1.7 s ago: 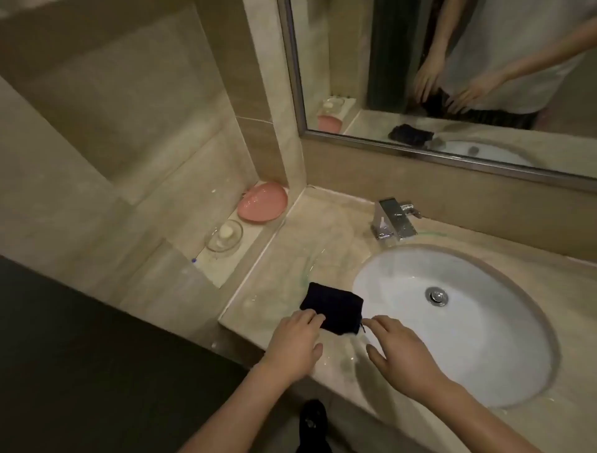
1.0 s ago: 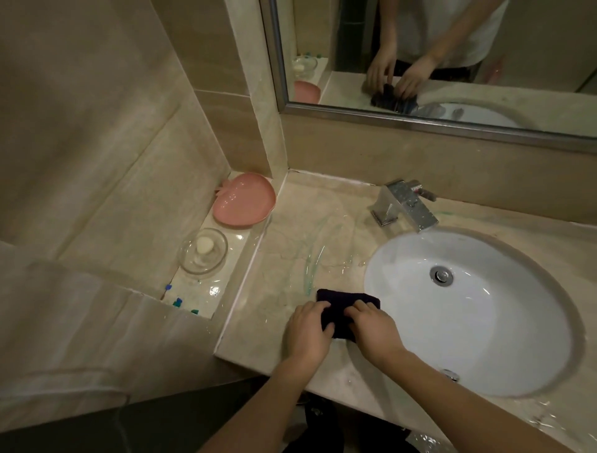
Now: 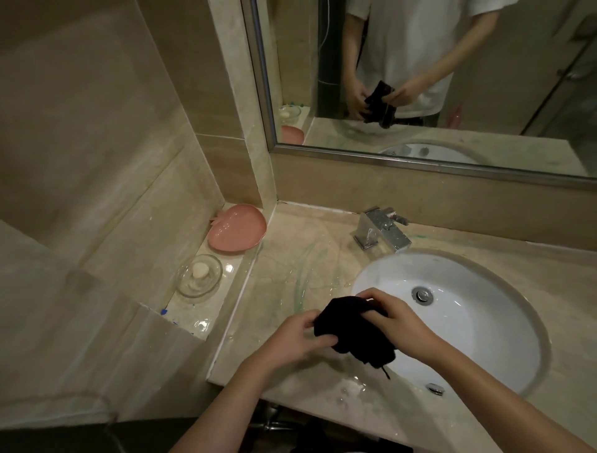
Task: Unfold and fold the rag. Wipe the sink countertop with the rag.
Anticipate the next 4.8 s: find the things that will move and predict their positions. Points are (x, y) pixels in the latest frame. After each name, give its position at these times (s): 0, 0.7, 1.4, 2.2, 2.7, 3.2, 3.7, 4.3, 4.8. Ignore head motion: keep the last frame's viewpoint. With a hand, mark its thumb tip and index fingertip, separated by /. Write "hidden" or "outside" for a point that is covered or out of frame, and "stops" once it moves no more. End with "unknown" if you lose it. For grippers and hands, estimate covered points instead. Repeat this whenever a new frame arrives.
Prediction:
dark navy rag: (354, 330) (331, 351) (326, 301) (310, 288) (267, 271) (339, 269) (277, 241) (328, 233) (290, 245)
left hand: (338, 336)/(336, 324) (311, 341)/(311, 331) (317, 323)/(309, 304) (262, 307)/(261, 293) (259, 311)/(249, 297) (262, 313)/(255, 299) (278, 293)/(270, 278) stops
right hand: (363, 309)/(353, 308) (352, 332)/(347, 327) (323, 318)/(331, 296) (315, 277)/(310, 279) (256, 287)/(259, 270) (341, 273)/(344, 268) (278, 248)/(279, 236) (328, 236)/(333, 228) (293, 249)/(293, 235)

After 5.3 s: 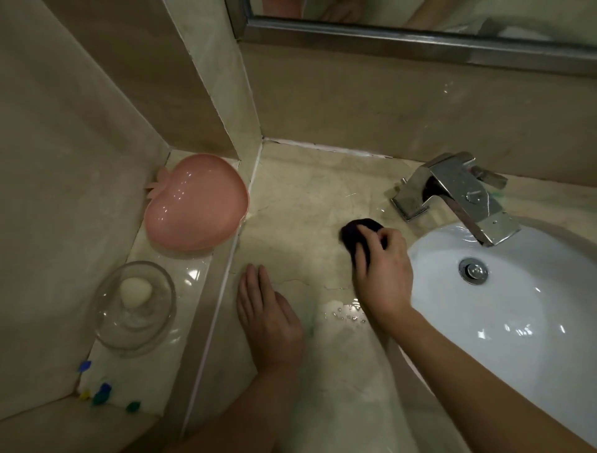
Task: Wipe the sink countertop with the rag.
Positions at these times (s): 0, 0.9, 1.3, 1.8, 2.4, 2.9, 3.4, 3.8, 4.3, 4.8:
dark navy rag: (362, 239) (302, 300) (380, 270) (232, 402) (367, 324) (222, 379) (214, 421) (332, 358) (310, 438) (418, 359)
left hand: (274, 295)/(261, 269) (230, 372)/(229, 346) (235, 374)/(233, 347) (199, 423)/(207, 390) (220, 421)/(220, 386) (189, 444)/(191, 407) (178, 445)/(184, 412) (236, 426)/(248, 401) (276, 417)/(294, 384) (296, 427)/(297, 383)
right hand: (362, 245)/(364, 227) (304, 308)/(303, 286) (385, 274)/(381, 253) (216, 452)/(214, 411) (369, 334)/(368, 309) (226, 406)/(219, 374) (198, 435)/(194, 403) (336, 360)/(337, 336) (308, 449)/(305, 423) (428, 358)/(427, 337)

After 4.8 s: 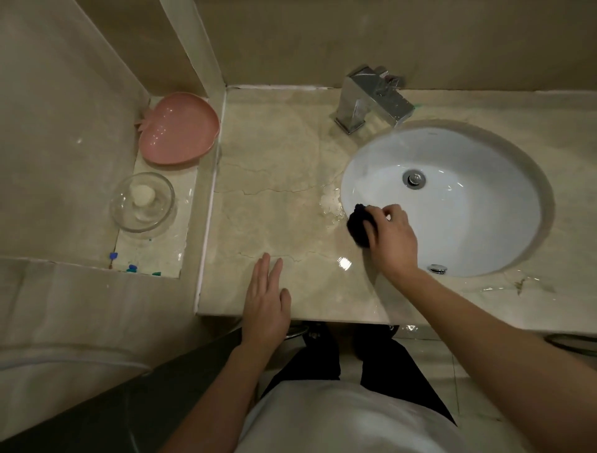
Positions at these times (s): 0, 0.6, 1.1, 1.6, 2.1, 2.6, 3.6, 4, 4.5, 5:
dark navy rag: (363, 225) (364, 247) (429, 320) (445, 243) outside outside (564, 298) (482, 255) (462, 279) (539, 289)
left hand: (281, 288)/(277, 259) (284, 289)/(277, 260) (367, 303)/(367, 272) (376, 302)/(376, 272) (430, 280)/(436, 274) (462, 265)/(471, 275) (442, 269)/(440, 285) (431, 268)/(425, 275) (427, 261)/(424, 256) (416, 261)/(416, 252)
right hand: (369, 221)/(368, 209) (368, 255)/(366, 241) (430, 334)/(419, 316) (449, 246)/(444, 234) outside outside (569, 297)/(577, 295) (499, 247)/(499, 246) (472, 272)/(478, 271) (563, 277)/(553, 273)

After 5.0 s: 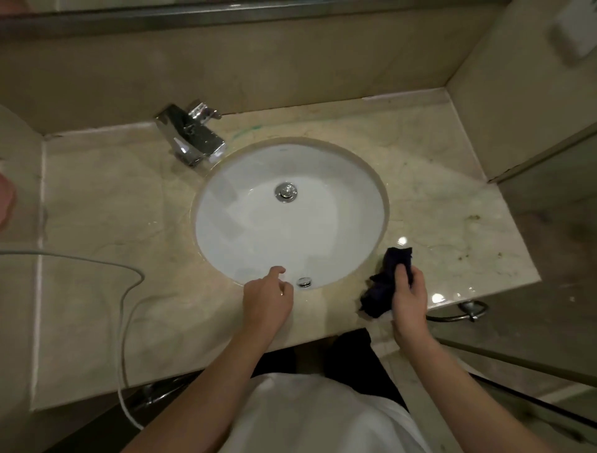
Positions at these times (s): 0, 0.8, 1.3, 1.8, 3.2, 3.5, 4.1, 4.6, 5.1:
dark navy rag: (387, 281) (484, 208) (396, 208) (451, 146) (398, 143) (426, 101) (379, 132) (350, 113) (345, 118)
left hand: (281, 281)/(284, 270) (376, 253)/(386, 245) (371, 252)/(381, 248) (374, 253)/(386, 247) (381, 201)/(392, 202) (381, 198)/(391, 202) (384, 195)/(392, 203) (311, 194)/(312, 183) (235, 192)/(197, 182)
right hand: (401, 267)/(397, 264) (488, 209)/(490, 205) (405, 195)/(398, 191) (451, 152)/(454, 145) (399, 132)/(391, 124) (429, 92)/(432, 86) (378, 120)/(369, 112) (349, 109)/(346, 99) (345, 106)/(343, 98)

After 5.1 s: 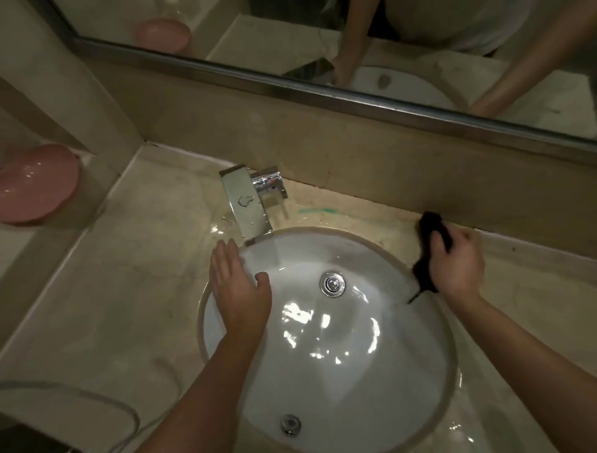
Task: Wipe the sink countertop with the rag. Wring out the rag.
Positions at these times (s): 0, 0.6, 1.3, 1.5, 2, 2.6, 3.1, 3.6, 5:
dark navy rag: (431, 246) (303, 223) (276, 262) (312, 314) (348, 406) (286, 446) (249, 402) outside outside
left hand: (259, 275)/(229, 245) (273, 283)/(232, 242) (261, 288)/(232, 239) (247, 284)/(231, 249) (311, 364)/(331, 365) (271, 340)/(311, 369) (241, 332)/(227, 388) (295, 372)/(305, 399) (348, 391)/(349, 434)
right hand: (437, 234)/(439, 222) (303, 217)/(297, 204) (277, 252)/(271, 245) (306, 305)/(306, 284) (334, 442)/(370, 360) outside (264, 387)/(242, 424) (224, 452)/(255, 443) outside/(312, 429)

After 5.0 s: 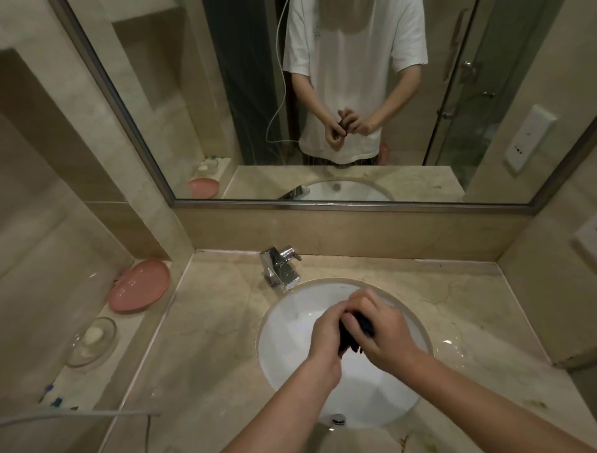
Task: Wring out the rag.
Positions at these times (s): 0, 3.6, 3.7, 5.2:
dark navy rag: (354, 331) (374, 334) (377, 338) (374, 330)
right hand: (343, 313)/(344, 310) (406, 276)/(392, 324) (414, 290)/(402, 326) (383, 298)/(386, 314)

